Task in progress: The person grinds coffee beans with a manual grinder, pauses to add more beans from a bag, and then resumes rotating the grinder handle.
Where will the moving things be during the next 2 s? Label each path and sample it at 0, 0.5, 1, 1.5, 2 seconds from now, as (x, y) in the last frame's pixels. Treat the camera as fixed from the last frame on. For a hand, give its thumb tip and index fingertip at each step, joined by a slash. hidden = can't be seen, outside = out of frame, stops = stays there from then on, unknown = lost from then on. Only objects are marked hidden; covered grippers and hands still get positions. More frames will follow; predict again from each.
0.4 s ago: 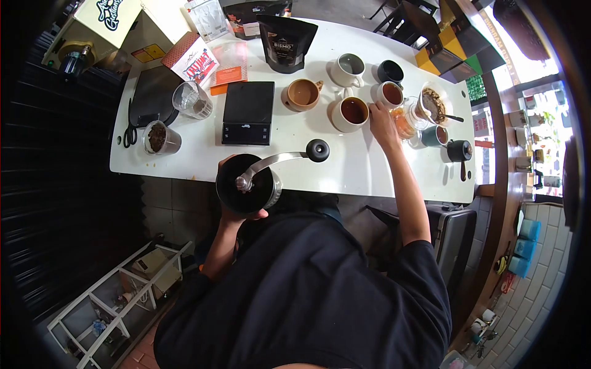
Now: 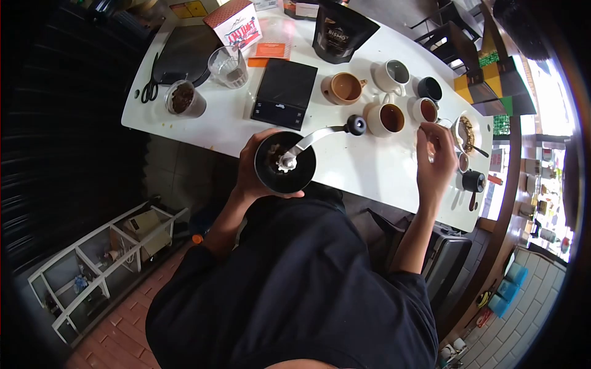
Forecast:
black manual coffee grinder with metal crank: (285, 163) (297, 159) (332, 167) (310, 187) (291, 183)
left hand: (306, 196)/(281, 133) (315, 198)/(299, 132) (339, 187)/(331, 145) (321, 224)/(313, 165) (308, 219)/(292, 159)
right hand: (418, 135)/(421, 127) (372, 170)/(378, 150) (310, 233)/(313, 224) (323, 91)/(322, 87) (320, 95)/(321, 89)

